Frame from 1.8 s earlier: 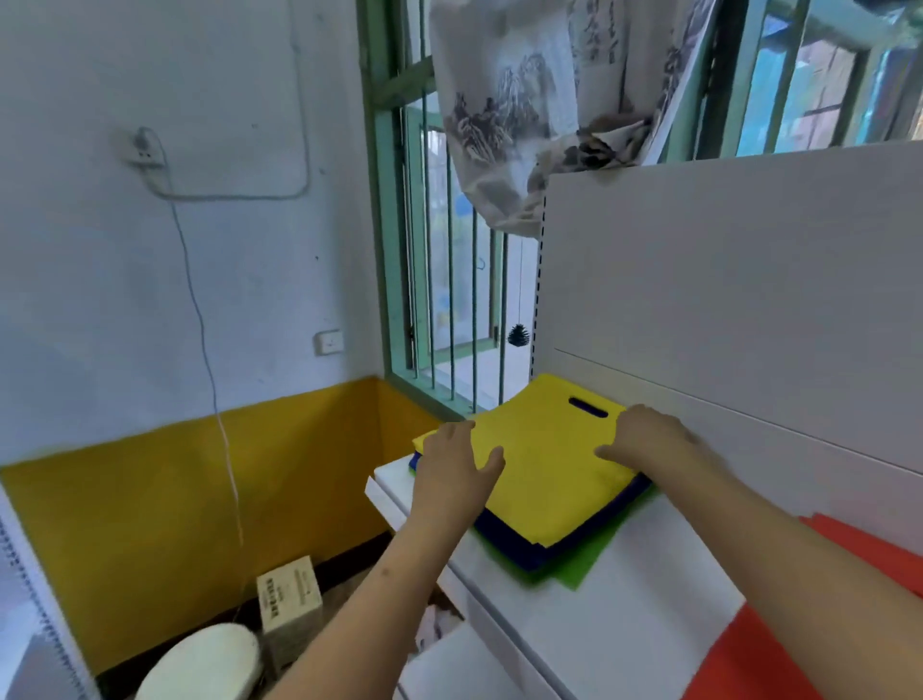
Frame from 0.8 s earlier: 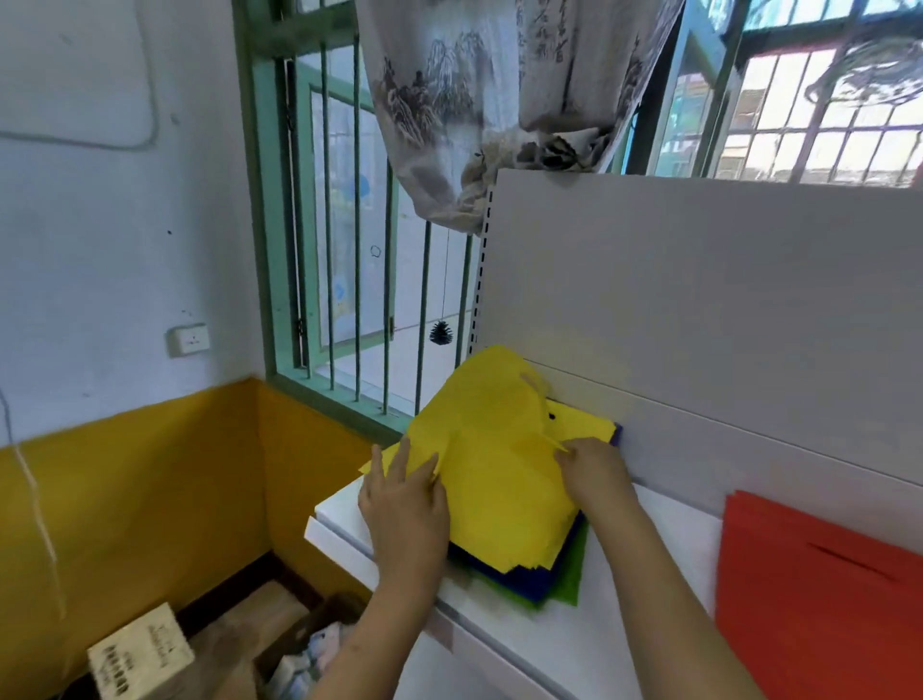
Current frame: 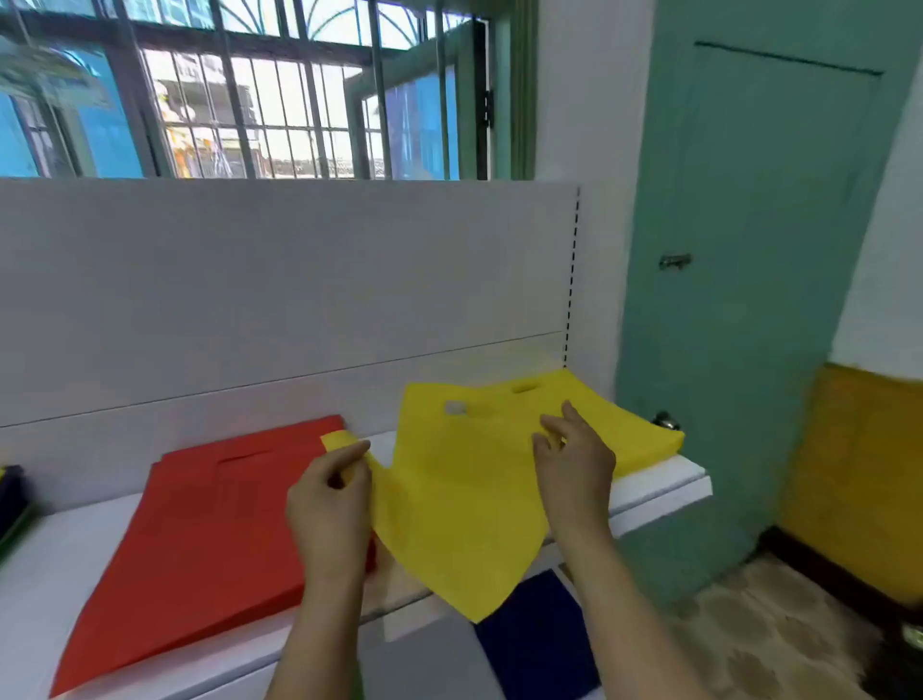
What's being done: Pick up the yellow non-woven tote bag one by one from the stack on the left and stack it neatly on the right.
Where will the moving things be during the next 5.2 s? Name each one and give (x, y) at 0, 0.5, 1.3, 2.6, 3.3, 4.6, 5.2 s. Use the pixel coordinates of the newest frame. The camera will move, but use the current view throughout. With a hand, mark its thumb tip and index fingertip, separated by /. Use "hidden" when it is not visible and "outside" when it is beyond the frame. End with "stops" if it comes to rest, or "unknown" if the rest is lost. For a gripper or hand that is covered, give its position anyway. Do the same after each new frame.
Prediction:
yellow non-woven tote bag: (459, 498) (558, 447) (575, 437) hidden hidden (536, 423) (536, 423)
yellow non-woven tote bag: outside outside outside outside outside outside (103, 438)
left hand: (361, 463)/(370, 439) (459, 446)/(452, 424) (538, 424)/(503, 411) (30, 602)/outside outside outside outside/(42, 443)
right hand: (542, 430)/(542, 414) (626, 389)/(614, 374) (560, 378)/(567, 367) (92, 482)/(128, 444) outside (10, 513)/(49, 522) (236, 412)/(239, 411)

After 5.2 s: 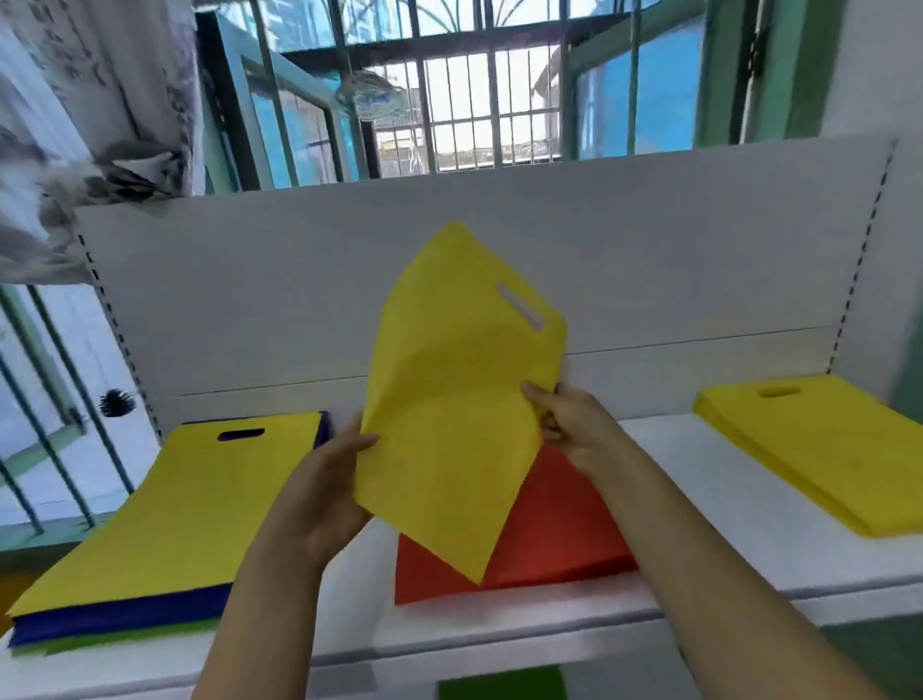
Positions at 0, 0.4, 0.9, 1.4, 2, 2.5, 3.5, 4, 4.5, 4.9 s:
yellow non-woven tote bag: (457, 401) (774, 426) (851, 431) (868, 454) (900, 451) (867, 434) stops
yellow non-woven tote bag: (187, 512) (187, 512) (187, 512) (187, 512) (187, 512) (187, 512) (187, 512) (241, 502) (335, 460) (715, 567)
left hand: (386, 435)/(407, 399) (702, 440)/(693, 431) (823, 466)/(792, 481) (834, 443)/(764, 434) (844, 442)/(774, 421) (692, 459)/(635, 428) (126, 531)/(64, 521) (131, 556)/(136, 546) (251, 492)/(276, 464) (612, 529)/(616, 540)
right hand: (523, 389)/(522, 388) (860, 380)/(858, 390) (890, 368)/(900, 385) (849, 390)/(842, 395) (825, 375)/(838, 350) (630, 375)/(621, 360) (287, 464)/(318, 439) (313, 467)/(299, 483) (412, 498)/(387, 473) (865, 588)/(908, 560)

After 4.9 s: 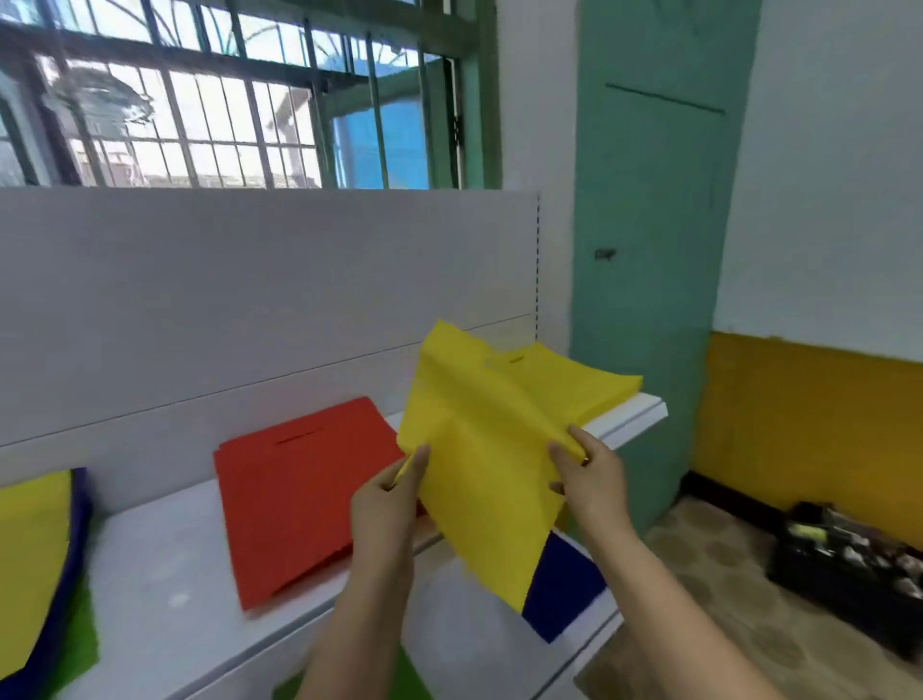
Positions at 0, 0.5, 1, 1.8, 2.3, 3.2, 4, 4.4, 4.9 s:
yellow non-woven tote bag: (487, 455) (587, 408) (565, 384) (562, 389) (508, 376) stops
yellow non-woven tote bag: (29, 563) (29, 563) (29, 563) (29, 563) (29, 563) (29, 563) outside (72, 539) (451, 446)
left hand: (422, 449)/(426, 459) (528, 399)/(514, 384) (530, 398)/(506, 410) (532, 378)/(494, 376) (433, 416)/(386, 405) outside outside outside (381, 446)/(389, 428)
right hand: (556, 437)/(572, 418) (628, 364)/(634, 352) (569, 325)/(566, 318) (533, 342)/(533, 336) (371, 379)/(361, 357) outside/(19, 469) (12, 555)/(5, 558) (167, 487)/(151, 487) (512, 391)/(503, 380)

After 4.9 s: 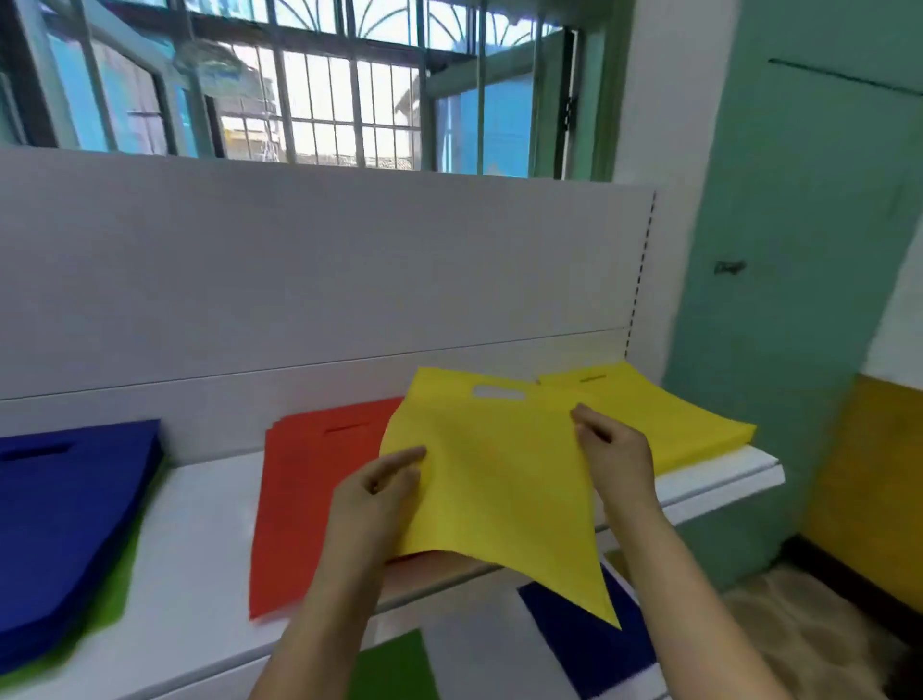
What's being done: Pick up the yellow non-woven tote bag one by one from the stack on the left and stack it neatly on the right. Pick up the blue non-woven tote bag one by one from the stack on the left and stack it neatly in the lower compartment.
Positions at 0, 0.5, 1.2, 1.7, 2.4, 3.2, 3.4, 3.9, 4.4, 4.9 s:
yellow non-woven tote bag: (498, 476) (646, 454) (648, 422) (643, 432) (613, 401) stops
blue non-woven tote bag: (61, 520) (61, 520) (61, 520) (61, 520) (61, 520) (61, 520) (61, 520) outside (167, 506) (625, 694)
left hand: (416, 466)/(427, 447) (581, 426)/(579, 431) (595, 386)/(559, 387) (594, 389)/(559, 387) (513, 392)/(469, 378) outside outside outside (57, 556)/(29, 515) (587, 673)/(565, 605)
right hand: (581, 425)/(573, 409) (703, 406)/(687, 385) (648, 360)/(637, 360) (621, 368)/(624, 361) (470, 343)/(462, 327) (59, 512)/(104, 427) (56, 508)/(100, 416) (92, 502)/(82, 487) (258, 480)/(232, 472) (746, 687)/outside

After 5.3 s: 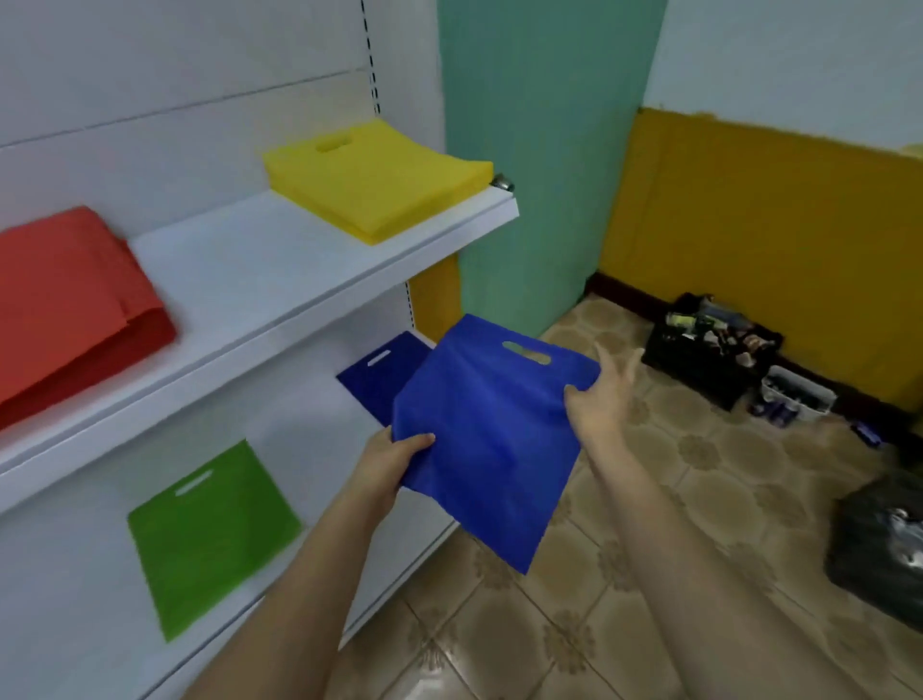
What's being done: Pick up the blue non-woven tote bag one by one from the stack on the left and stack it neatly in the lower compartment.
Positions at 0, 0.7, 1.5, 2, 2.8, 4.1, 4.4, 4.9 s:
blue non-woven tote bag: (490, 433) (444, 442) (406, 388) (408, 391) (397, 373) stops
left hand: (436, 435)/(430, 423) (391, 445)/(387, 445) (399, 404)/(392, 406) (392, 414)/(382, 411) (373, 452)/(335, 455) outside outside outside
right hand: (577, 386)/(599, 343) (486, 352)/(485, 357) (474, 376)/(474, 377) (465, 375)/(467, 368) (337, 369)/(334, 346) outside outside outside

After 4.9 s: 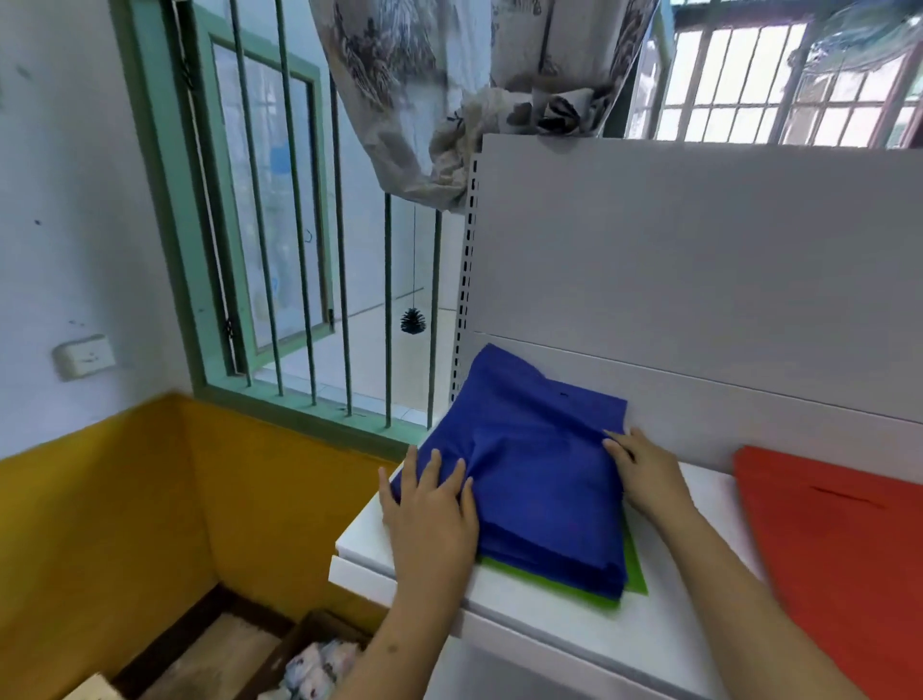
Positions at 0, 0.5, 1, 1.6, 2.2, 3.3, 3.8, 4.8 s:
blue non-woven tote bag: (531, 455) (865, 635) hidden hidden outside outside outside hidden
left hand: (468, 476)/(463, 456) (728, 552)/(749, 532) outside outside outside outside outside outside
right hand: (607, 439)/(602, 431) outside unknown

